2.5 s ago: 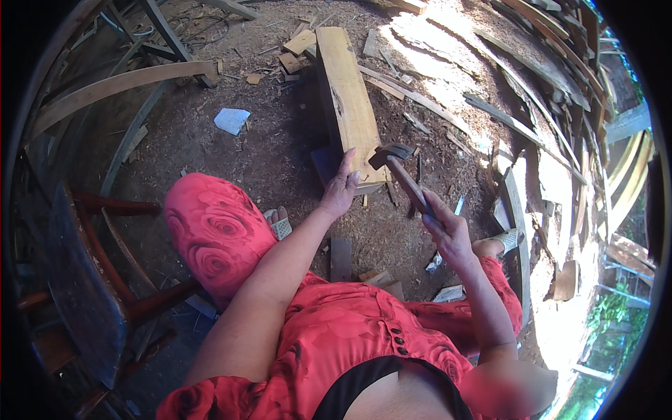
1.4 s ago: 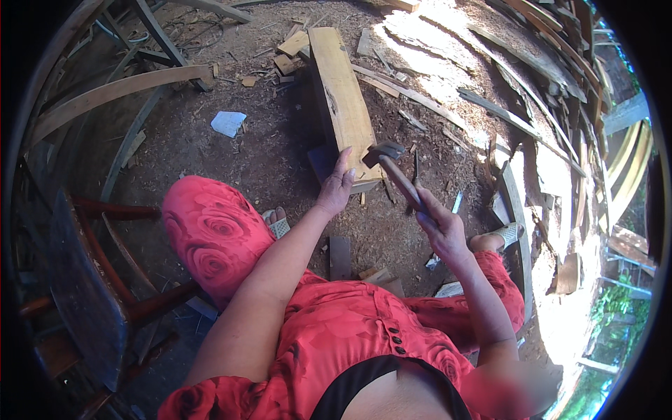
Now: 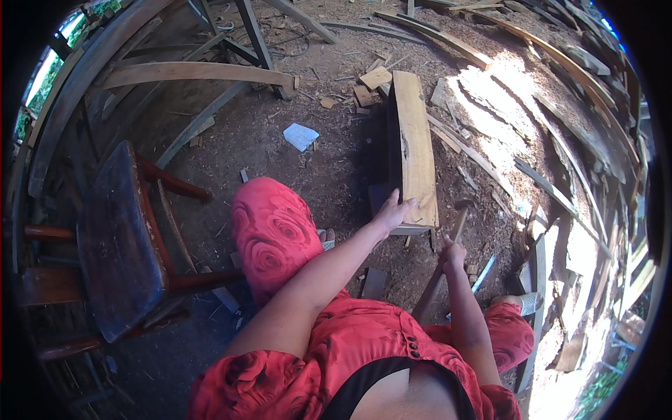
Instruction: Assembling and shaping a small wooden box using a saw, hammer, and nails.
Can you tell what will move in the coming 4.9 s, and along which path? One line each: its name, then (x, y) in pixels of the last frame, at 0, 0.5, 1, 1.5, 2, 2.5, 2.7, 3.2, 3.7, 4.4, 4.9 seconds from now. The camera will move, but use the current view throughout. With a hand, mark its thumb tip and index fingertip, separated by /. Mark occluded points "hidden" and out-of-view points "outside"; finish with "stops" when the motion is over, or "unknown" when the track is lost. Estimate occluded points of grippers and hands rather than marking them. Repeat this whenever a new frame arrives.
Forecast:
hammer with wooden handle: (449, 250) (454, 268) (460, 261) stops
long pale wooden box: (414, 149) (410, 148) (413, 145) (411, 134) (421, 139) (392, 138) (378, 137) (388, 149) (389, 166) (382, 160) (389, 155)
grey weathered wood block: hidden (382, 86) (382, 86) (385, 91) (384, 99) (356, 132) hidden hidden hidden hidden (344, 142)
left hand: (410, 200)/(395, 190) (383, 101)/(379, 92) (375, 103)/(379, 101) (384, 102)/(390, 96) (380, 104)/(385, 96) (355, 140)/(356, 126) (351, 145)/(348, 138) (326, 143)/(320, 132) (363, 124)/(343, 131) (358, 107)/(354, 107) (408, 154)/(405, 123)
right hand: (445, 235)/(446, 240) (459, 235)/(474, 227) (399, 152)/(427, 122) (398, 150)/(420, 124) (412, 150)/(437, 142) (393, 162)/(412, 141) (388, 169)/(402, 144) (388, 152)/(399, 136) (461, 220)/(455, 219) (430, 219)/(427, 216) (428, 208)/(426, 206)

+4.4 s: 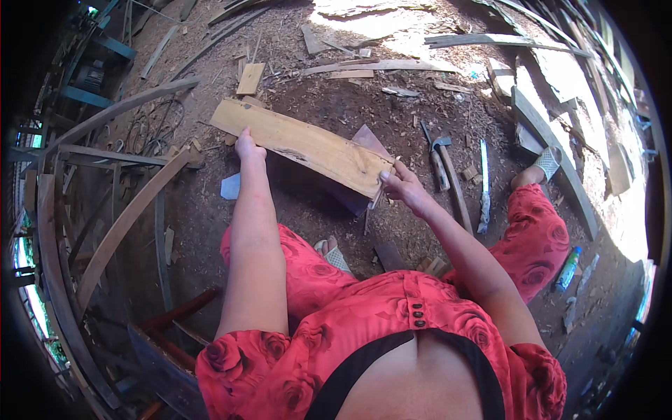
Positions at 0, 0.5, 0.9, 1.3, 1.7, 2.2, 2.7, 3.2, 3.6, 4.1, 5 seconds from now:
long pale wooden box: (304, 149) (302, 146) (307, 148) (300, 149) (293, 151) (294, 156) (302, 146) (300, 142) (303, 140) (307, 138) (311, 129)
left hand: (248, 123)/(247, 124) (317, 129)/(289, 105) (304, 152)/(276, 133) (259, 125)/(242, 136) (249, 121)/(255, 126) (232, 121)/(242, 128) (228, 117)/(242, 119) (229, 115)/(241, 120) (229, 120)/(240, 124) (237, 107)/(245, 109) (260, 103)/(255, 107)
right hand: (384, 173)/(381, 167) (373, 166)/(373, 158) (394, 147)/(395, 146) (371, 164)/(377, 153) (414, 141)/(407, 150) (381, 156)/(373, 162) (391, 160)/(382, 162) (388, 169)/(380, 160) (391, 170)/(383, 162) (394, 171)/(387, 161) (394, 174)/(387, 166)

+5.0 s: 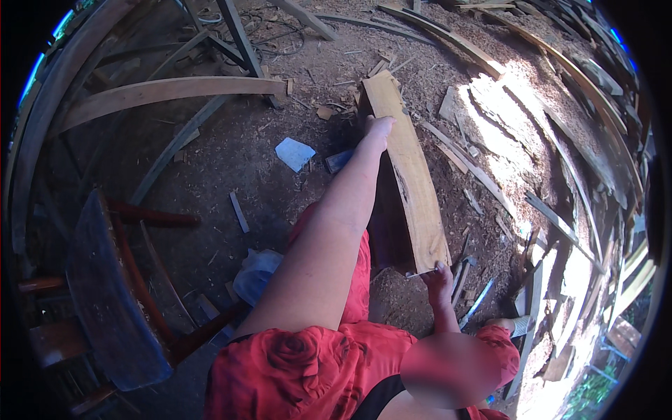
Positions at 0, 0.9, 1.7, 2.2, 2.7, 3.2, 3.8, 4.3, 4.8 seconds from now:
long pale wooden box: (407, 176) (407, 176) (444, 191) (444, 193) (443, 193) (443, 192) (446, 189) (411, 183) (403, 193)
small brown wood offcut: (374, 107) (374, 107) (374, 107) (369, 103) (362, 105) (366, 153) (358, 153) (358, 153) hidden
left hand: (392, 119)/(381, 116) (387, 134)/(394, 135) (409, 135)/(399, 128) (378, 120)/(361, 107) (358, 118)/(349, 118) (349, 168)/(357, 143) (454, 158)/(451, 155) (402, 157)/(399, 158) (385, 149)/(368, 148)
right hand: (440, 265)/(433, 253) (437, 273)/(431, 259) (434, 287)/(432, 273) (434, 287)/(433, 274) (433, 286)/(434, 270) (432, 286)/(434, 270) (433, 283)/(433, 268) (444, 283)/(438, 276) (439, 272)/(435, 260)

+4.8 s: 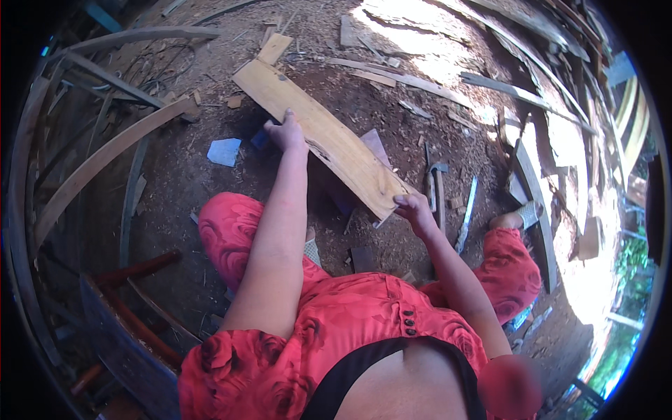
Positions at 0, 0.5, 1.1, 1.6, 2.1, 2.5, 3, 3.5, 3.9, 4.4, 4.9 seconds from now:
hammer with wooden handle: (440, 197) (440, 197) (440, 197) (440, 197) (440, 197) (440, 197) (440, 197) (440, 197) (440, 197) (440, 215) (439, 209)
long pale wooden box: (323, 139) (333, 144) (341, 153) (316, 148) (314, 147) (320, 145) (332, 145) (343, 153) (341, 149) (339, 146) (337, 141)
wide reddish-brown wood block: (355, 176) (355, 176) (355, 176) (341, 160) (354, 167) (376, 174) stops
left hand: (288, 109)/(274, 116) (373, 186)/(379, 178) (382, 203)/(368, 173) (303, 171)/(297, 167) (312, 173)/(311, 174) (335, 197)/(333, 188) (376, 197)/(382, 188) (380, 211)/(386, 202) (381, 208)/(387, 196) (383, 213)/(385, 196) (382, 207)/(386, 197)
right hand: (400, 198)/(393, 187) (401, 193)/(395, 189) (385, 202)/(371, 201) (394, 187)/(374, 193) (393, 191)/(377, 193) (396, 187)/(383, 188) (397, 183)/(386, 188) (403, 186)/(403, 180) (394, 195)/(403, 177) (435, 216)/(450, 201) (437, 226)/(444, 216)

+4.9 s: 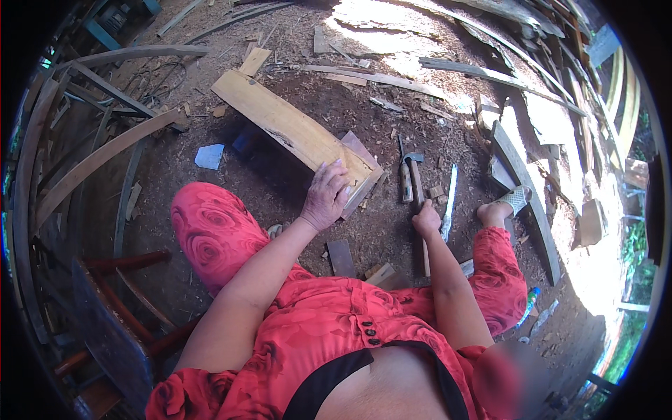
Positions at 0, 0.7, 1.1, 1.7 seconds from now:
hammer with wooden handle: (420, 199) (427, 172) (404, 186) (410, 181)
right hand: (419, 216)/(426, 206) (430, 205)/(429, 182) (421, 216)/(423, 200) (425, 214)/(426, 195)

